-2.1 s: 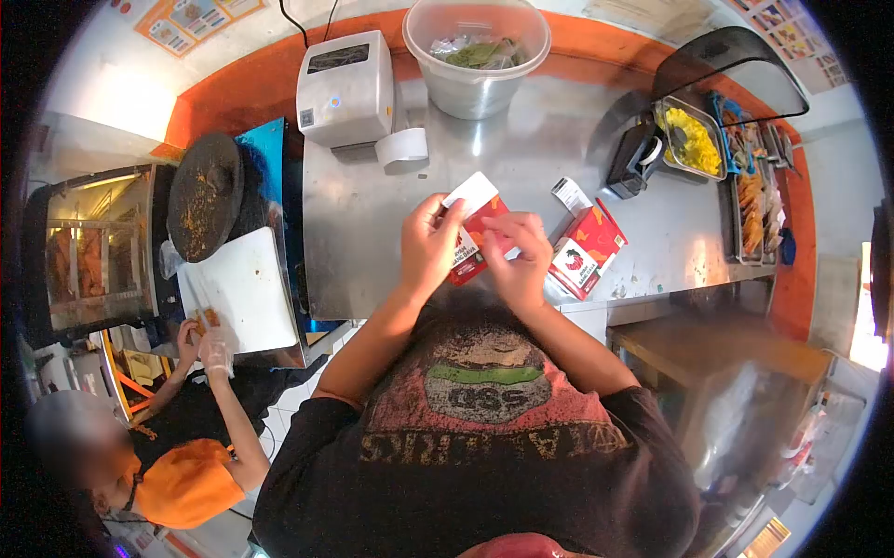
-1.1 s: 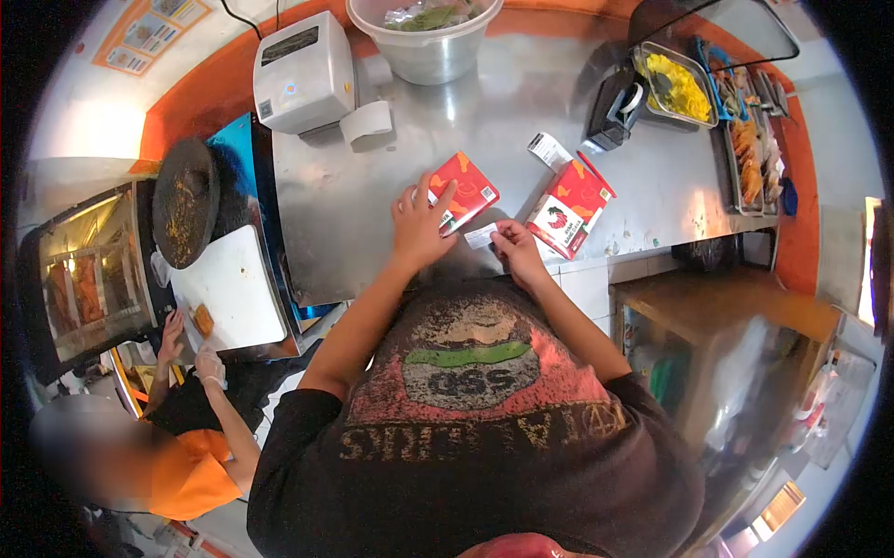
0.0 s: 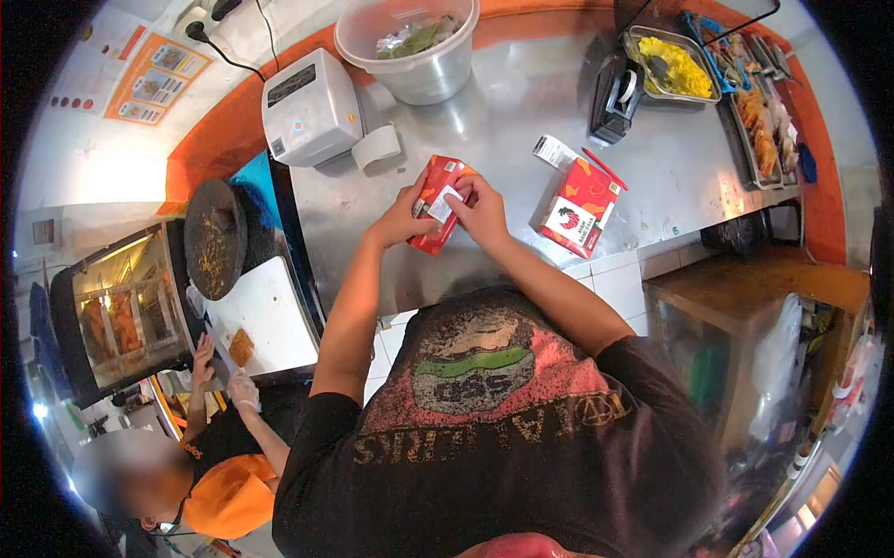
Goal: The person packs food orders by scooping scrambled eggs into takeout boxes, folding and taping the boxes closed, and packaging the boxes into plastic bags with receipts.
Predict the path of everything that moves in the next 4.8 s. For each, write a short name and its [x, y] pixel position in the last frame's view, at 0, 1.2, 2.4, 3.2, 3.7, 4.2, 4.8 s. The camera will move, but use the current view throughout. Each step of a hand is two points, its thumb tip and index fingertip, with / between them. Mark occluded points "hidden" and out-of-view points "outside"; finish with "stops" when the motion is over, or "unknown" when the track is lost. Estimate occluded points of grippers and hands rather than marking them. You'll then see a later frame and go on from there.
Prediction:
red takeout box: [440, 204] [440, 203] [606, 228] [773, 406] [787, 376] [772, 384] [776, 389]
clear plastic bag: hidden hidden hidden [796, 375] [779, 363] [796, 368] [799, 387]
left hand: [439, 229]/[424, 169] [437, 227]/[426, 168] [580, 229]/[576, 225] [740, 356]/[732, 342] [772, 328]/[769, 327] [780, 344]/[773, 349] [789, 373]/[786, 370]
right hand: [446, 198]/[454, 189] [446, 202]/[467, 175] [615, 240]/[616, 213] [771, 426]/[769, 407] [794, 382]/[791, 353] [778, 388]/[771, 362] [772, 386]/[773, 374]

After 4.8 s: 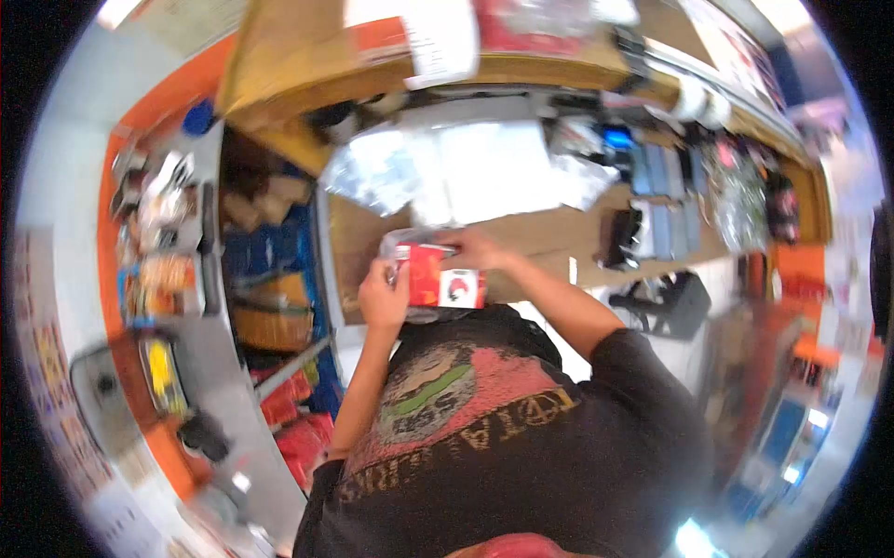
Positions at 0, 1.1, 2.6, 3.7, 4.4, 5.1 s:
red takeout box: [440, 278] [439, 272] [556, 255] hidden [574, 263] [519, 271]
clear plastic bag: [416, 258] [462, 278] [636, 257] hidden [707, 255] [546, 251]
left hand: [401, 262]/[393, 275] [423, 277]/[415, 278] [547, 247]/[538, 229] unknown
right hand: [443, 270]/[435, 246] [489, 256]/[490, 250] [615, 261]/[599, 198] [727, 232]/[547, 127] [618, 292]/[560, 204] [524, 253]/[513, 240]

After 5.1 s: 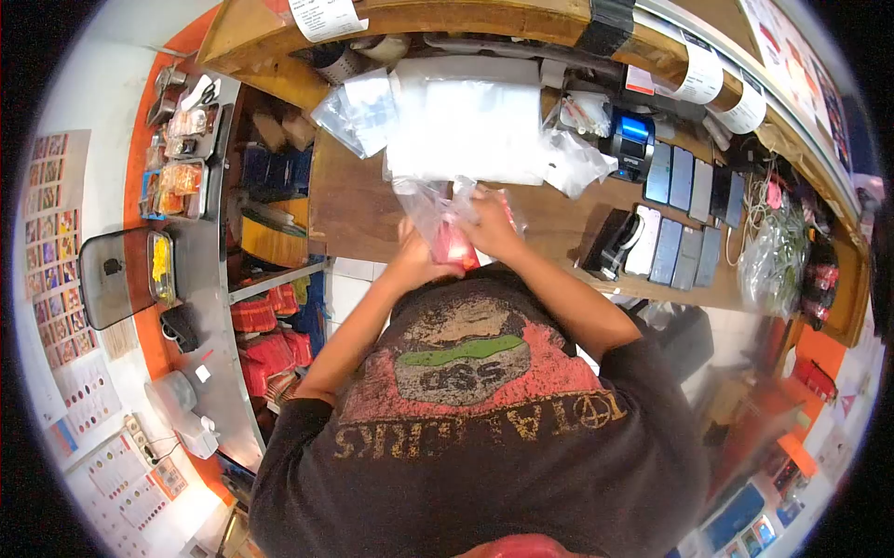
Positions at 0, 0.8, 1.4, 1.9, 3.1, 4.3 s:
red takeout box: [458, 240] [486, 233] stops
clear plastic bag: [450, 220] [451, 231] [473, 227] [476, 225] [470, 220] [466, 219]
twist tie: hidden hidden hidden [591, 120] [526, 280] hidden
left hand: [460, 272]/[445, 209] [473, 239]/[465, 196] [470, 245]/[472, 226] [471, 237]/[471, 215] [471, 232]/[469, 214] [449, 216]/[452, 206]
right hand: [455, 221]/[446, 204] [450, 249]/[443, 232] [589, 123]/[586, 104] [595, 138]/[588, 129] [532, 259]/[530, 238] [472, 245]/[471, 196]

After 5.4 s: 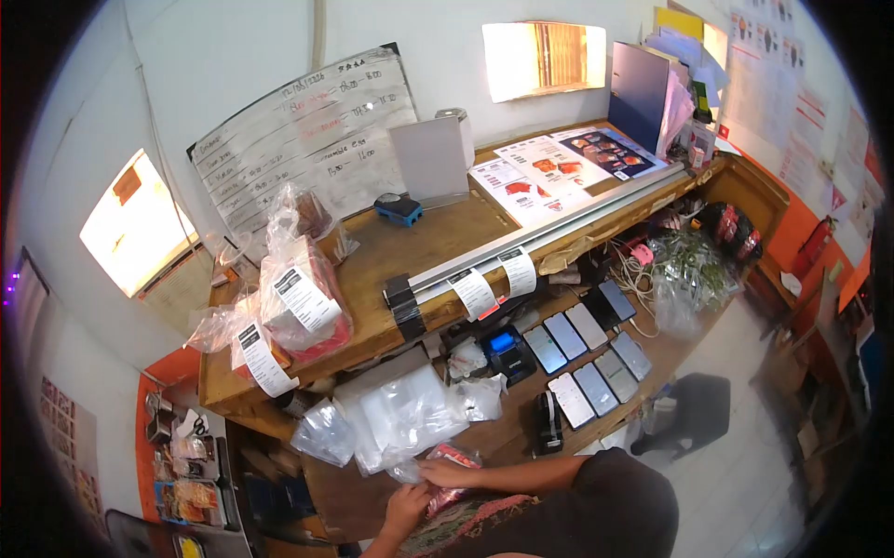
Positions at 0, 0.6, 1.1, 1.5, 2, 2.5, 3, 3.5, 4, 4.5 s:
long printed receipt: [472, 292] [472, 292] [472, 292] [472, 292] [472, 292] [472, 292] [472, 292] [478, 331] [535, 478] [550, 469]
left hand: [425, 503]/[432, 494] [423, 488]/[423, 486] [422, 489]/[420, 486] [423, 488]/[420, 485] [424, 488]/[420, 485] [418, 483]/[420, 482] [410, 488]/[405, 484] [452, 423]/[439, 408] [538, 479]/[544, 472] [552, 464]/[561, 461]
right hand: [421, 476]/[412, 464] [432, 482]/[422, 467] [429, 479]/[424, 463] [429, 480]/[425, 465] [429, 481]/[424, 468] [429, 479]/[420, 469] [440, 430]/[439, 425] [484, 359]/[487, 354] [562, 431]/[560, 433] [552, 480]/[551, 486]

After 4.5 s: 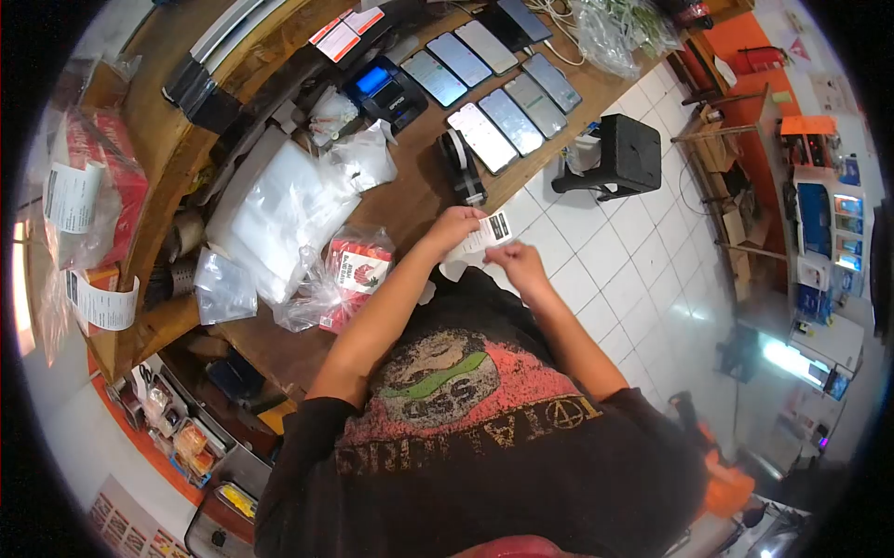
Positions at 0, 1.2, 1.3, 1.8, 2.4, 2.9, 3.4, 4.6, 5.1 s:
red takeout box: [355, 279] [355, 279] [355, 279] [363, 280] [248, 219] [110, 84] [120, 98] stops
clear plastic bag: [337, 282] [337, 282] [337, 282] [346, 283] [245, 240] [96, 93] [118, 96] stops
long printed receipt: [479, 236] [358, 322] [358, 319] [364, 317] [316, 295] [102, 93] [110, 109] stops
left hand: [479, 228]/[490, 223] [335, 334]/[331, 326] [336, 326]/[330, 319] [332, 315]/[333, 304] [283, 383]/[212, 334] [279, 330]/[239, 307] [303, 380]/[291, 370] [315, 422]/[279, 398] outside
right hand: [487, 253]/[487, 260] [379, 341]/[381, 334] [375, 340]/[376, 333] [378, 320]/[370, 301] [314, 245]/[294, 208] unknown

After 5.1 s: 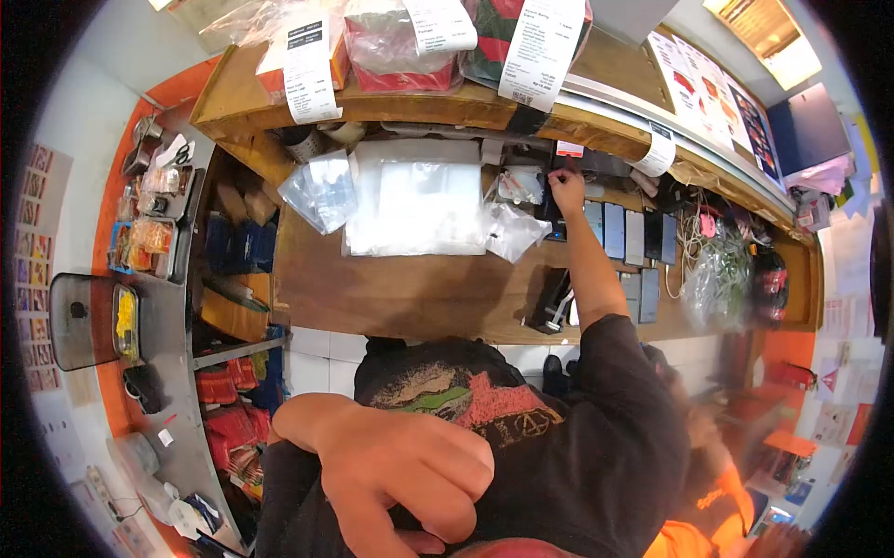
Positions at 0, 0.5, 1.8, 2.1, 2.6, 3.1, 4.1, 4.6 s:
open takeout box with food: hidden hidden [191, 520] [190, 519] [183, 495] [166, 449] stops
small printed order slip: hidden hidden [196, 501] [187, 499] [174, 465] [161, 410] [151, 414] [148, 420]
dark sauce packet: hidden hidden hidden hidden hidden hidden [118, 332] [161, 450]
left hand: outside [331, 546]/outside [206, 504]/[204, 508] [198, 501]/[194, 505] [185, 469]/[183, 472] [173, 417]/[170, 419] [165, 421]/[161, 423] [123, 481]/[120, 480]
right hand: [553, 178]/[554, 175] [554, 168]/[558, 164] [196, 393]/[193, 390] [183, 406]/[181, 404] [182, 388]/[180, 383] [145, 241]/[145, 237] [122, 320]/[123, 319] [151, 425]/[154, 424]

